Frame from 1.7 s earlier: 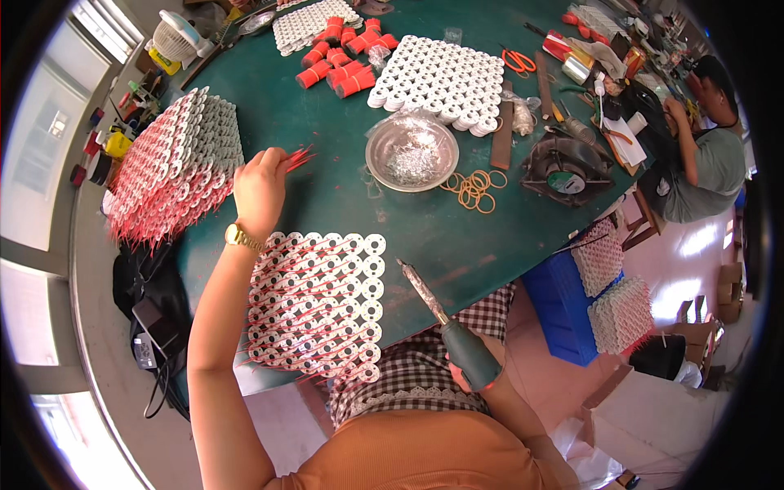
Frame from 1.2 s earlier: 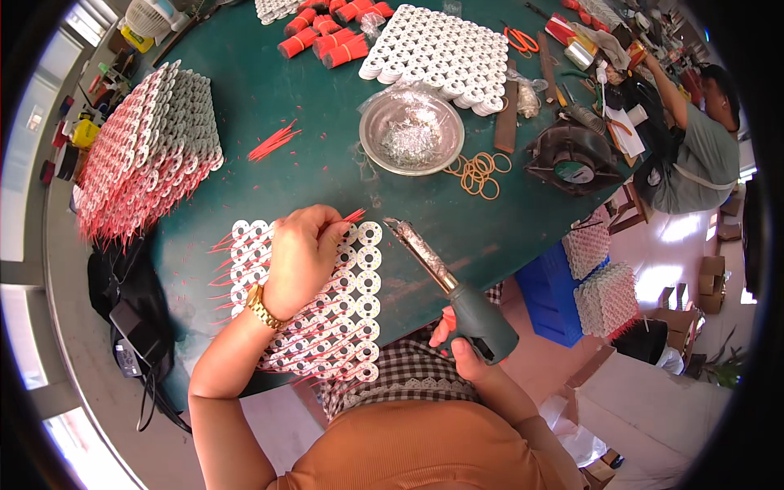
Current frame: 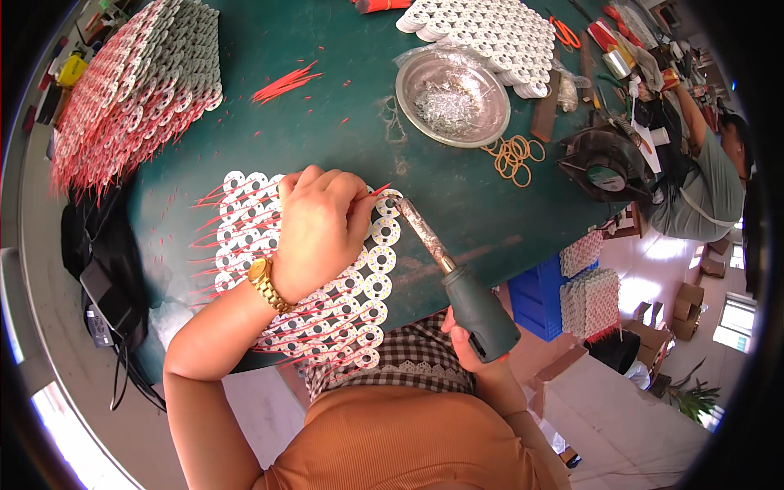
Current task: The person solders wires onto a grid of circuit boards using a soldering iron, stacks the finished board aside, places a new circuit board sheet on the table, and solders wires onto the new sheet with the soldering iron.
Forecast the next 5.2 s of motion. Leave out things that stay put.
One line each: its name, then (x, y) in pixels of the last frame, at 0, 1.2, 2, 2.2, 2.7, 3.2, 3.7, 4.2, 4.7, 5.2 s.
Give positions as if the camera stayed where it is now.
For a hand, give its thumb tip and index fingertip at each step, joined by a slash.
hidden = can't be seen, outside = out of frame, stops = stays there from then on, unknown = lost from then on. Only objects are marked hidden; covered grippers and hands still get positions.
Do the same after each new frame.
dark green soldering gun: (461, 284) (472, 301) (466, 301) (481, 301) (462, 313) (451, 302) (449, 304) (465, 311) (468, 314) (461, 312)
small bunch of red wires: (377, 191) (389, 201) (387, 200) (389, 198) (371, 217) (371, 221) (369, 221) (369, 222) (375, 234) (380, 236)
left hand: (368, 199)/(361, 200) (379, 207)/(370, 203) (379, 204)/(369, 207) (376, 202)/(365, 206) (353, 228)/(347, 229) (355, 229)/(347, 228) (362, 228)/(349, 230) (361, 230)/(349, 232) (367, 241)/(355, 247) (374, 241)/(356, 245)
right hand: (446, 324)/(448, 317) (465, 335)/(454, 311) (444, 332)/(446, 318) (465, 331)/(461, 306) (446, 329)/(446, 328) (442, 337)/(441, 330) (438, 336)/(439, 331) (441, 338)/(443, 332) (454, 341)/(451, 332) (449, 341)/(445, 338)

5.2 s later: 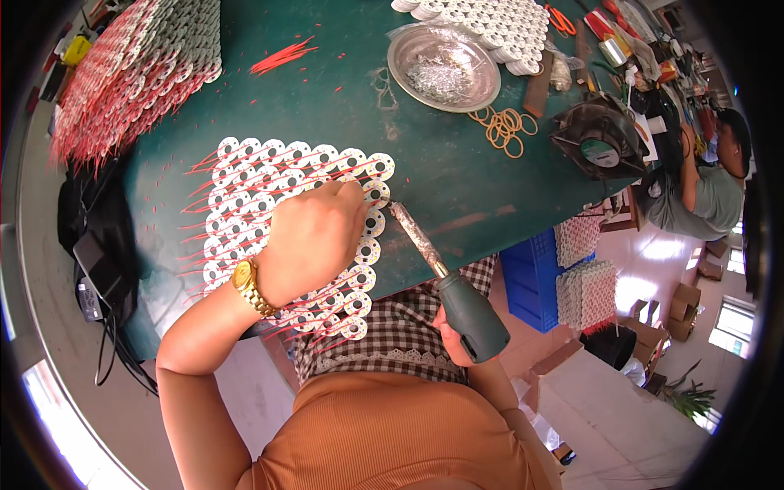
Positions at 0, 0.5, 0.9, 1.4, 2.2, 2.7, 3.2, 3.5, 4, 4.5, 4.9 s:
dark green soldering gun: (453, 288) (453, 287) (469, 282) (470, 308) (439, 305) (442, 309) (454, 317) (460, 318) (445, 321) (458, 325) (453, 309)
small bunch of red wires: (370, 202) (374, 204) (367, 209) (356, 217) (361, 218) (363, 219) (369, 218) (365, 222) (361, 227) (357, 232) hidden
left hand: (364, 208)/(346, 211) (368, 206)/(348, 209) (364, 209)/(344, 210) (348, 226)/(334, 231) (350, 224)/(333, 230) (354, 224)/(334, 231) (351, 226)/(350, 221) (352, 234)/(349, 231) (351, 237)/(349, 235) (343, 239)/(342, 233) (379, 292)/(369, 213)
right hand: (441, 318)/(437, 315) (444, 321)/(447, 314) (452, 312)/(455, 294) (455, 336)/(450, 316) (429, 330)/(428, 314) (422, 350)/(430, 323) (426, 354)/(435, 324) (447, 334)/(442, 334) (435, 327)/(431, 324) (447, 350)/(449, 335) (434, 333)/(439, 306)

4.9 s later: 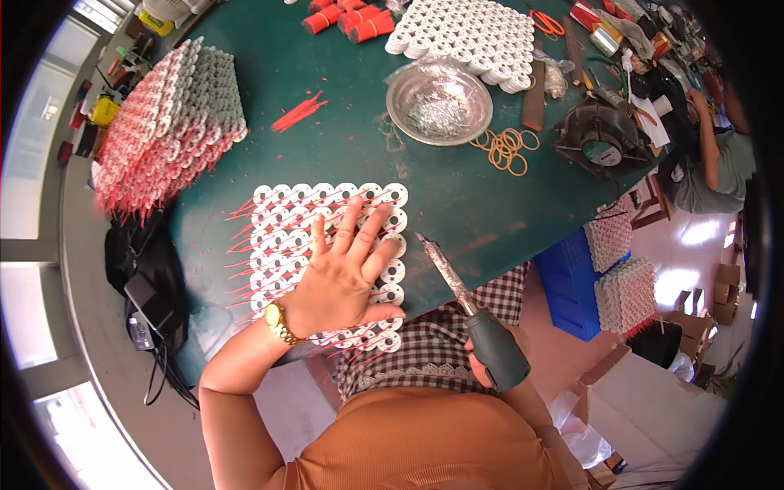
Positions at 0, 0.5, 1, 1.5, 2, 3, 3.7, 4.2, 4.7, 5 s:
dark green soldering gun: (480, 325) (471, 311) (470, 303) (464, 300) (470, 305) (459, 319) (488, 319) (492, 332) (478, 331) (484, 333)
circuit board sheet with red wires: (328, 263) (333, 245) stops
few thin red wires: hidden hidden (293, 93) (286, 102) (375, 253) (378, 246) (373, 253) (393, 259) (395, 255) (398, 253)
left hand: (405, 313)/(390, 243) (287, 111)/(287, 106) (287, 103)/(285, 104) (283, 104)/(279, 99) (362, 258)/(358, 257) (359, 256)/(354, 259) (356, 258)/(347, 260) (380, 264)/(372, 265) stops
right hand: (463, 348)/(467, 323) (456, 345)/(469, 310) (454, 334)/(466, 306) (452, 333)/(458, 303) (452, 342)/(461, 309) (443, 357)/(453, 331) (465, 329)/(480, 344) (474, 341)/(483, 350) (468, 352)/(474, 347) (474, 362)/(480, 347)

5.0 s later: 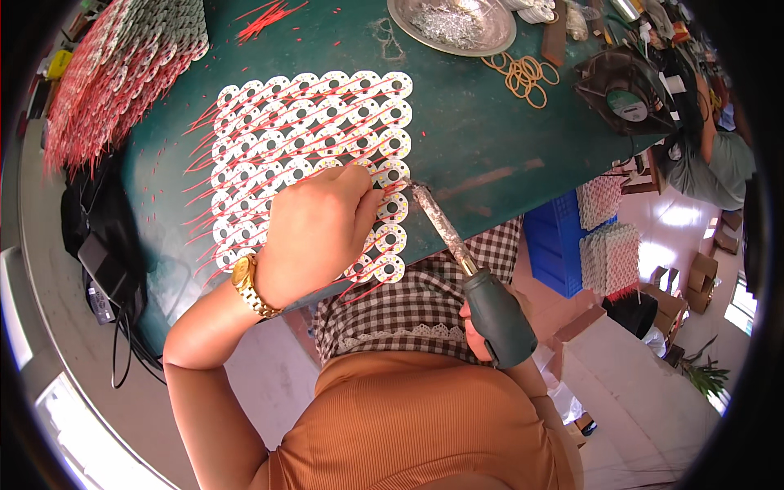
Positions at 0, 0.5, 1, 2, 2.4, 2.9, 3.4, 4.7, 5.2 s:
dark green soldering gun: (480, 285) (486, 289) (487, 286) (527, 219) (532, 218) (528, 224) (538, 248) (585, 264) (554, 258)
circuit board sheet with red wires: (311, 176) (311, 176) (311, 176) (222, 256) hidden (91, 55) stops
bare white circuit board sheet: (532, 6) (532, 6) (532, 6) (532, 6) (532, 6) (532, 6) outside (398, 53) (360, 206)
few thin red wires: (392, 187) (364, 169) hidden hidden hidden hidden hidden hidden hidden
left hand: (373, 195)/(357, 200) (319, 168)/(307, 169) (297, 68)/(283, 41) (247, 325)/(263, 292) (43, 120)/(45, 100) outside (538, 41)/outside outside (269, 137)/(307, 137)
right hand: (469, 318)/(476, 301) (458, 322)/(463, 293) (461, 309)/(468, 293) (501, 262)/(504, 239) (510, 264)/(513, 232) (502, 267)/(511, 240) (507, 273)/(515, 263) (552, 285)/(560, 256) (515, 276)/(531, 248)

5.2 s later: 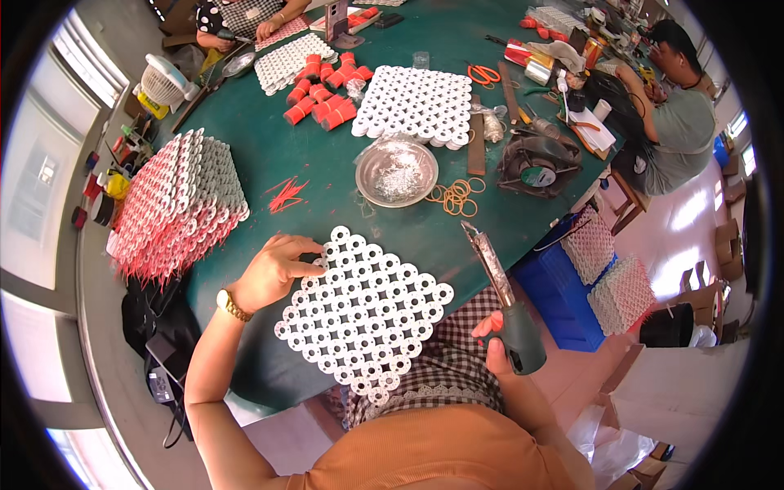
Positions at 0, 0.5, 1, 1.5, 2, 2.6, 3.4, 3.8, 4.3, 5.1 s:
dark green soldering gun: (514, 316) (512, 305) (509, 298) (518, 296) (504, 302) (546, 265) (400, 174) (384, 216) (409, 223) (446, 197)
bare white circuit board sheet: (364, 314) (362, 305) (363, 299) (376, 288) stops
thick bundle of red wires: (338, 115) (338, 115) (338, 115) (338, 115) (338, 115) (320, 115) (380, 228) (384, 258) (385, 248) (391, 216)
tan rubber band: hidden hidden hidden hidden hidden hidden (380, 222) (382, 231) (385, 243) hidden
left hand: (302, 276)/(325, 275) (385, 365)/(401, 310) (398, 334)/(407, 293) (316, 209)/(301, 179) (303, 178)/(295, 174) (323, 110)/(317, 108) (367, 197)/(392, 198) (381, 216)/(409, 219) (384, 214)/(404, 214) (378, 178)/(381, 196)
right hand: (488, 339)/(493, 315) (496, 340)/(492, 310) (497, 334)/(492, 307) (504, 333)/(499, 309) (491, 339)/(487, 315) (535, 306)/(525, 284) (394, 221)/(414, 165) (395, 256)/(402, 198) (396, 253)/(420, 226) (413, 238)/(413, 230)

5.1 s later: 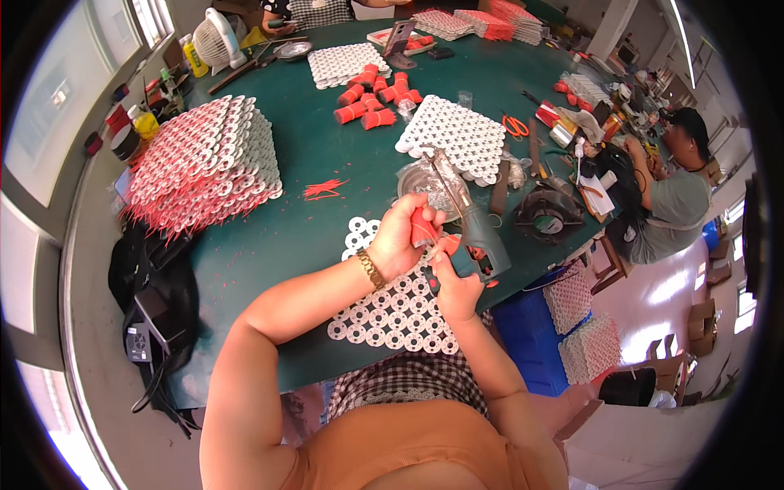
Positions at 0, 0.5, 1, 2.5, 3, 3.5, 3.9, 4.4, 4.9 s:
dark green soldering gun: (474, 223) (520, 205) (513, 219) (530, 278) (529, 279) (502, 275) (481, 263) (450, 260) (464, 249)
bare white circuit board sheet: (399, 289) (399, 289) (399, 289) (399, 289) (399, 289) (399, 289) (395, 306) (390, 309) (390, 309)
thick bundle of red wires: (424, 229) (327, 148) (325, 172) (321, 200) stops
small bunch of red wires: hidden hidden hidden hidden hidden (374, 303) (351, 231) (353, 268) (349, 271)
left hand: (420, 193)/(419, 210) (329, 145)/(323, 138) (326, 177)/(325, 165) (318, 195)/(320, 184) (321, 197)/(320, 194) (370, 304)/(373, 301) (346, 239)/(348, 238) (349, 266)/(347, 259) (347, 269)/(342, 261)
right hand: (438, 252)/(440, 245) (499, 236)/(505, 228) (500, 252)/(508, 245) (521, 323)/(514, 297) (510, 326)/(510, 297) (491, 336)/(490, 298) (472, 321)/(467, 280) (444, 306)/(441, 277) (457, 297)/(456, 270)

